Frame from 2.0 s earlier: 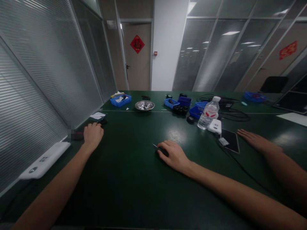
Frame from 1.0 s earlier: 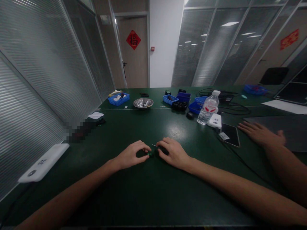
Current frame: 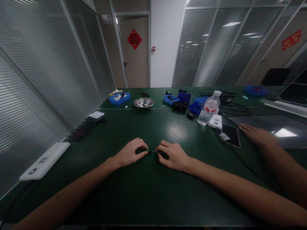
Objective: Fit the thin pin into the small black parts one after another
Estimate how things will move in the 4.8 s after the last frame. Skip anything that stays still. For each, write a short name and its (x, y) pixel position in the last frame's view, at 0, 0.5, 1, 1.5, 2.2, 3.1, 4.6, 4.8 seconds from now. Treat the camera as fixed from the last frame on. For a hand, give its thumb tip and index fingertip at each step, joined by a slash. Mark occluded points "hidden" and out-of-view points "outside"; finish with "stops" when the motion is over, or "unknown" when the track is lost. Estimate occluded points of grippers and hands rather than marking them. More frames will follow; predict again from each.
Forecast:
left hand: (147, 153)/(148, 151) (147, 153)/(151, 152) (148, 155)/(152, 153) (149, 156)/(151, 153) (145, 150)/(149, 148) (144, 146)/(148, 143) stops

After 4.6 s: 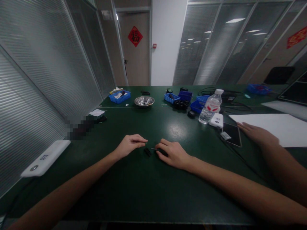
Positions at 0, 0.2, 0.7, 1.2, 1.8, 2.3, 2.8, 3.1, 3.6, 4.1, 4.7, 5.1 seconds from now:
small black plastic part: (148, 152) (148, 152) (148, 153) (149, 151) (146, 146) (136, 134) (107, 125) hidden hidden hidden hidden hidden
left hand: (144, 145)/(148, 142) (144, 145)/(147, 141) (146, 152)/(149, 149) (147, 153)/(150, 150) (144, 147)/(148, 146) (134, 137)/(138, 135) (109, 127)/(111, 125) (104, 125)/(105, 125) (96, 119)/(96, 117) (101, 122)/(100, 121) (102, 124)/(100, 123) (102, 124)/(101, 123)

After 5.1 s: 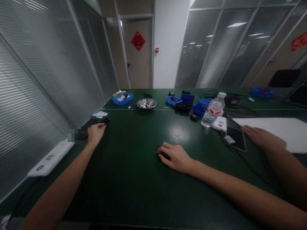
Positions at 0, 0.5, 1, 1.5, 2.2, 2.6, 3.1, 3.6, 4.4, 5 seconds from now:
small black plastic part: hidden hidden hidden hidden hidden hidden (108, 124) (108, 123) (108, 124) (138, 136)

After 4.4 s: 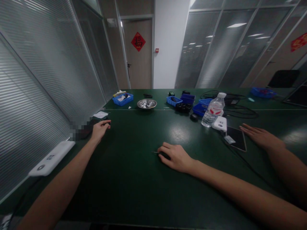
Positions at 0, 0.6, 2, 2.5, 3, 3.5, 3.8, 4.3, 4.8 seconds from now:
small black plastic part: (108, 124) (139, 136) (151, 152) stops
left hand: (109, 125)/(110, 121) (140, 139)/(141, 136) (151, 155)/(154, 153) (153, 157)/(155, 155) (153, 158)/(156, 156) (154, 158)/(157, 156) (153, 157)/(156, 152) (150, 152)/(156, 149) (149, 149)/(153, 147)

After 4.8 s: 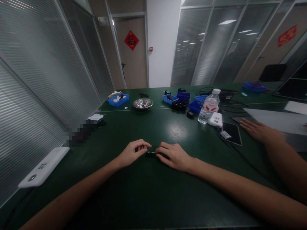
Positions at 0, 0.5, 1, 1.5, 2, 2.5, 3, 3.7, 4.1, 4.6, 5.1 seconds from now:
small black plastic part: (151, 155) (151, 155) (150, 156) (108, 129) (101, 126) hidden hidden hidden hidden hidden hidden
left hand: (147, 150)/(151, 148) (145, 147)/(147, 143) (151, 159)/(152, 153) (111, 129)/(110, 129) (106, 128)/(104, 126) (145, 150)/(146, 147) (142, 146)/(143, 145) (97, 129)/(95, 130) stops
right hand: (159, 157)/(156, 154) (159, 155)/(157, 152) (160, 150)/(159, 148) stops

